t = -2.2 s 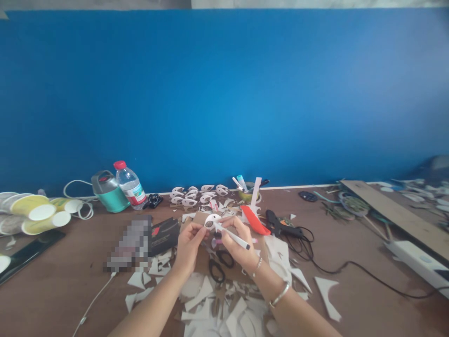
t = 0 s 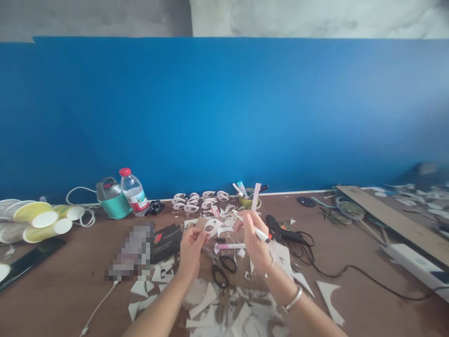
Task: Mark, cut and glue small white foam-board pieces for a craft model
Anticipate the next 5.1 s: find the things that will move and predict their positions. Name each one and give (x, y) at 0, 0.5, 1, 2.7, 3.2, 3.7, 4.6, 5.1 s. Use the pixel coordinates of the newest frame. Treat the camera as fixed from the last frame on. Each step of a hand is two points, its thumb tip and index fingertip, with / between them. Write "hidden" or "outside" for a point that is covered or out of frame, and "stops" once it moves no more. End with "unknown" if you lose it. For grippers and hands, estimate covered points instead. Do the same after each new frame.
white marker with black ends: (255, 231) (227, 240) (224, 255) (229, 253) (228, 259) (234, 238) hidden hidden
right hand: (245, 214)/(238, 223) (226, 240)/(220, 233) (220, 246)/(210, 239) (224, 243)/(212, 246) (221, 248)/(205, 248) (232, 236)/(226, 228) (227, 240)/(224, 228) (229, 241)/(220, 224)

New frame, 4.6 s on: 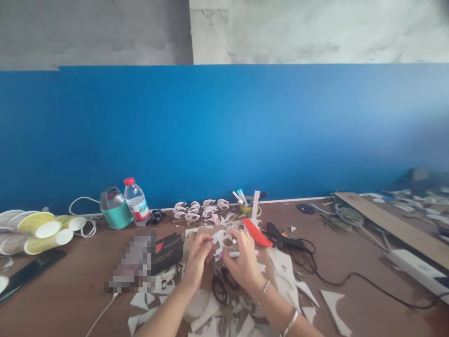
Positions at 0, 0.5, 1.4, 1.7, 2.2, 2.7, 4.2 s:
black-handled scissors: (221, 280) (221, 280) (221, 280) (221, 280) (221, 280) (221, 280) (230, 245)
left hand: (212, 241)/(214, 243) (216, 241)/(215, 250) (217, 242)/(215, 248) (216, 241)/(215, 248) (211, 240)/(208, 243) (209, 243)/(208, 245) (198, 239)/(199, 241)
right hand: (228, 249)/(225, 236) (230, 250)/(221, 232) (228, 245)/(228, 232) (232, 236)/(230, 228) (237, 241)/(234, 244) (234, 258)/(232, 261) (236, 257)/(227, 248)

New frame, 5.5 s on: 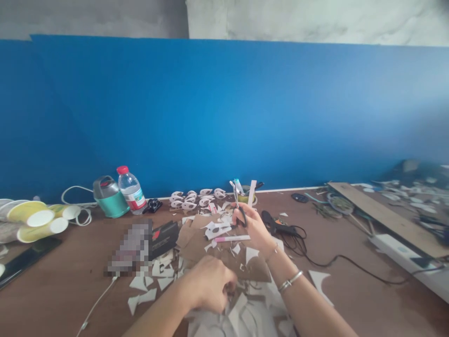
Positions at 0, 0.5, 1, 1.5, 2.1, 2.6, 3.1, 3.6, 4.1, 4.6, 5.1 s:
black-handled scissors: (239, 208) (236, 208) (232, 220) (233, 233) (232, 242) (237, 236) (237, 229) (224, 243) stops
small white foam scrap: hidden (235, 299) (220, 234) (211, 227) (208, 230) hidden hidden hidden hidden hidden hidden
tiny white foam piece: hidden hidden hidden hidden hidden (235, 287) (226, 237) (212, 226) stops
left hand: (221, 297)/(233, 297) (222, 301)/(232, 304) (224, 237)/(222, 240) (222, 235)/(218, 240) (210, 228)/(206, 238) (231, 283)/(228, 289) (227, 244)/(224, 248) (212, 225)/(212, 231) stops
right hand: (235, 210)/(231, 206) (231, 210)/(229, 207) (227, 228)/(226, 220) (223, 235)/(227, 226) (222, 243)/(224, 236) (227, 235)/(231, 230) (227, 233)/(230, 228) (215, 253)/(218, 247) stops

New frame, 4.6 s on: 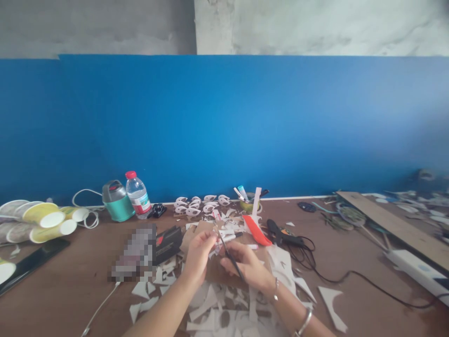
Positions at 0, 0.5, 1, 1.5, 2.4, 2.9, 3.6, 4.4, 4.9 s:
black-handled scissors: (227, 253) (228, 253) (228, 252) (227, 252) (226, 252) (226, 253) (225, 251) (239, 238) (229, 252)
tiny white foam piece: (217, 236) (217, 235) (216, 234) (216, 234) (215, 234) (215, 233) (215, 233) (230, 246) (217, 237)
left hand: (219, 234)/(218, 241) (219, 234)/(218, 241) (219, 234)/(218, 241) (219, 233)/(219, 241) (218, 234)/(218, 239) (217, 234)/(215, 242) (217, 234)/(214, 241) (229, 245)/(228, 246) (218, 237)/(218, 242)
right hand: (220, 260)/(222, 258) (220, 262)/(221, 257) (219, 259)/(223, 260) (219, 258)/(225, 262) (217, 259)/(223, 262) (218, 260)/(222, 261) (218, 257)/(223, 263) (227, 243)/(233, 248) (219, 258)/(223, 258)

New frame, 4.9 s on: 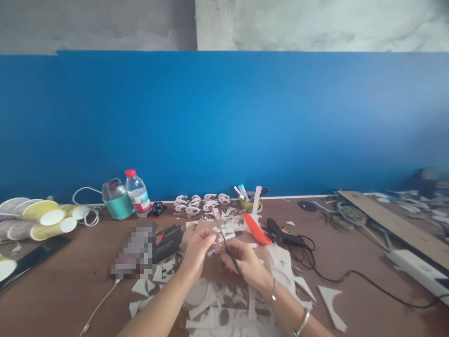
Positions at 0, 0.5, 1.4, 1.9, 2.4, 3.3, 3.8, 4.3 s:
right hand: (218, 257)/(223, 256) (223, 265)/(222, 264) (221, 265)/(223, 266) (222, 261)/(226, 266) (222, 264)/(223, 265) (221, 265)/(225, 268) stops

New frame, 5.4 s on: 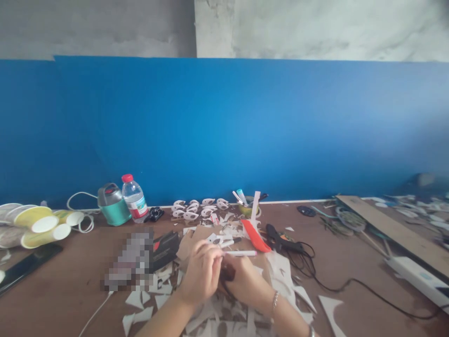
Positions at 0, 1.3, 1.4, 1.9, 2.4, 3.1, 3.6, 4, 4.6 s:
black-handled scissors: (227, 272) (220, 282) (220, 282) (218, 281) (221, 291) stops
tiny white foam piece: (222, 255) (208, 250) (207, 250) (207, 247) (222, 251) stops
left hand: (219, 260)/(225, 257) (204, 257)/(206, 253) (204, 256)/(205, 252) (204, 251)/(205, 250) (217, 254)/(221, 256) (216, 253)/(219, 255) (217, 253)/(220, 255) (217, 254)/(221, 256) (217, 258)/(222, 260)
right hand: (225, 283)/(219, 272) (216, 278)/(223, 274) (216, 278)/(223, 277) (222, 255)/(224, 262) (225, 253)/(223, 251) (224, 252)/(223, 253) (228, 254)/(223, 256) (228, 255)/(224, 256) (229, 258)/(225, 262)

